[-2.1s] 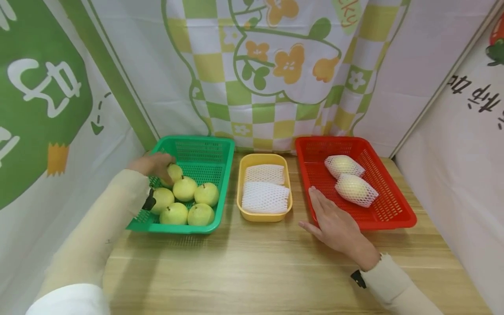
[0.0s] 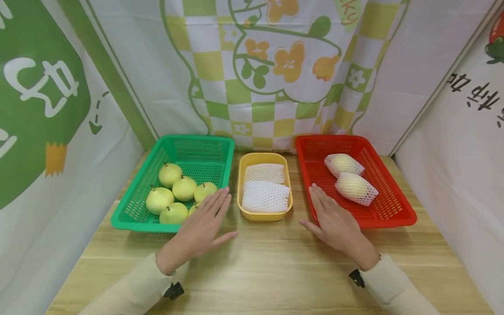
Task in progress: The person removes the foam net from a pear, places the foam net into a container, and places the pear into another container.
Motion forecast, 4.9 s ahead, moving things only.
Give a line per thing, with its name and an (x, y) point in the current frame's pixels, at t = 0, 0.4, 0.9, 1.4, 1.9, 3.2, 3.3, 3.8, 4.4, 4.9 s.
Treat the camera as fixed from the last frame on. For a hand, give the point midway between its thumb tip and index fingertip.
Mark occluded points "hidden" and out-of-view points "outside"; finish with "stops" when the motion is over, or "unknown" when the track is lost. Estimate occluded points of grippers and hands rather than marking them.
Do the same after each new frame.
yellow-green pear: (354, 187) (354, 187) (354, 187) (350, 184) (350, 184) (304, 215) (297, 223) (275, 247) (274, 250) (273, 252)
white foam net: (357, 188) (357, 188) (357, 188) (350, 184) (349, 184) (301, 217) (294, 224) (272, 248) (273, 250) (276, 252)
right hand: (298, 205) (299, 203) (328, 182) (339, 185) (339, 188) (296, 215) (290, 222) (271, 245) (270, 247) (278, 246)

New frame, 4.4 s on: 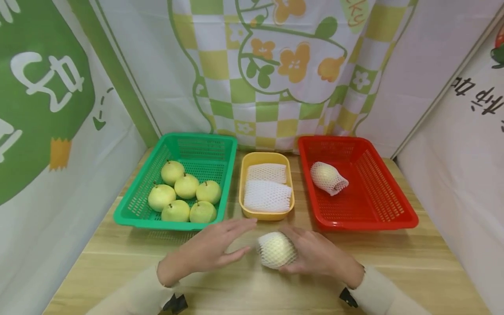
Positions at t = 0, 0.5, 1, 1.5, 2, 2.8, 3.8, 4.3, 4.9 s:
yellow-green pear: (276, 249) (276, 252) (278, 251) (276, 250) (257, 247) (246, 249) stops
white foam net: (276, 249) (279, 252) (282, 250) (282, 249) (280, 246) (284, 248) (271, 163) (264, 172) (265, 172)
left hand: (247, 233) (247, 252) (260, 246) (266, 253) (254, 245) (241, 246) stops
right hand: (271, 247) (280, 246) (276, 246) (276, 245) (285, 245) (280, 247) (267, 162) (257, 169) (258, 163)

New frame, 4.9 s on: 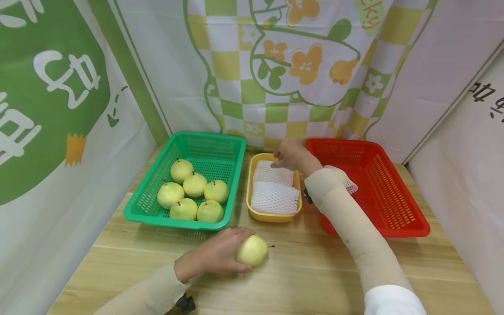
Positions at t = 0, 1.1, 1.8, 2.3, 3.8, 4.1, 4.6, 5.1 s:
yellow-green pear: (252, 250) (252, 250) (256, 252) (255, 255) (217, 159) (219, 165) (217, 170) (217, 173)
left hand: (246, 248) (248, 247) (256, 249) (252, 253) (221, 157) (223, 160) (219, 168) (215, 167)
right hand: (266, 164) (278, 172) (307, 208) stops

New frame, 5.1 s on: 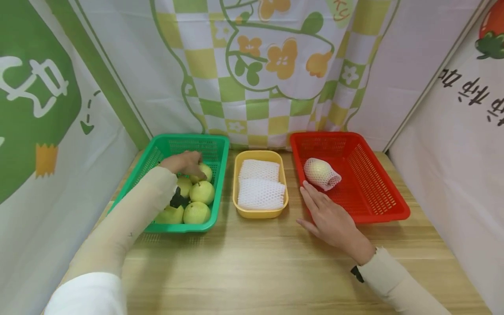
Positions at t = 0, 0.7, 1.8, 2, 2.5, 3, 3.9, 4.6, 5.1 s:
yellow-green pear: (319, 172) (319, 172) (319, 172) (319, 172) (319, 172) (316, 168) (314, 151) (276, 222) (267, 246)
white foam net: (322, 174) (322, 174) (322, 174) (322, 174) (322, 174) (312, 168) (311, 152) (273, 222) (264, 246)
left hand: (199, 169) (196, 177) (221, 212) (221, 212) unknown

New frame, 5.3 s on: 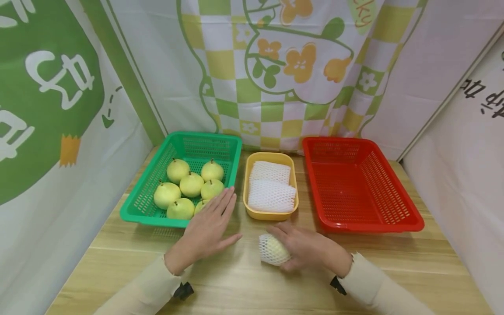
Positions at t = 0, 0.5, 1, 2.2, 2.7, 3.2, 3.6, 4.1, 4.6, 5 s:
yellow-green pear: (276, 249) (281, 243) (281, 240) (271, 242) (253, 244) stops
white foam net: (275, 249) (280, 243) (284, 241) (278, 243) (277, 244) (273, 244) (295, 239) (296, 222) (304, 213) (282, 163)
left hand: (232, 213) (246, 241) (261, 235) (264, 243) (252, 242) (250, 242) (248, 242) stops
right hand: (267, 244) (276, 241) (282, 239) (279, 245) (282, 244) (271, 246) (291, 238) (294, 217) (298, 210) (280, 163)

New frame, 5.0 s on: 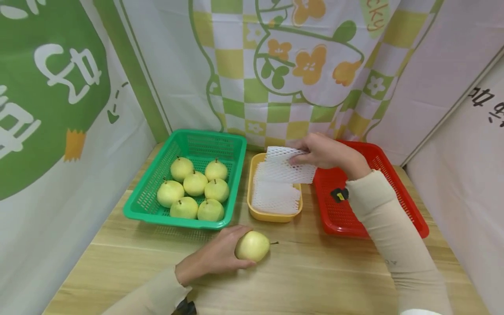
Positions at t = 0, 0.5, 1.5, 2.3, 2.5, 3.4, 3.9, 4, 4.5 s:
yellow-green pear: (254, 247) (253, 247) (255, 247) (256, 248) (258, 249) (258, 253) (240, 209) (230, 189) (203, 133)
white foam net: (289, 165) (278, 168) (274, 171) (277, 173) stops
left hand: (248, 242) (248, 243) (248, 245) (250, 245) (252, 246) (255, 250) (246, 209) (236, 188) (206, 133)
right hand: (286, 165) (271, 166) (266, 170) (265, 167) (275, 169) (302, 211) stops

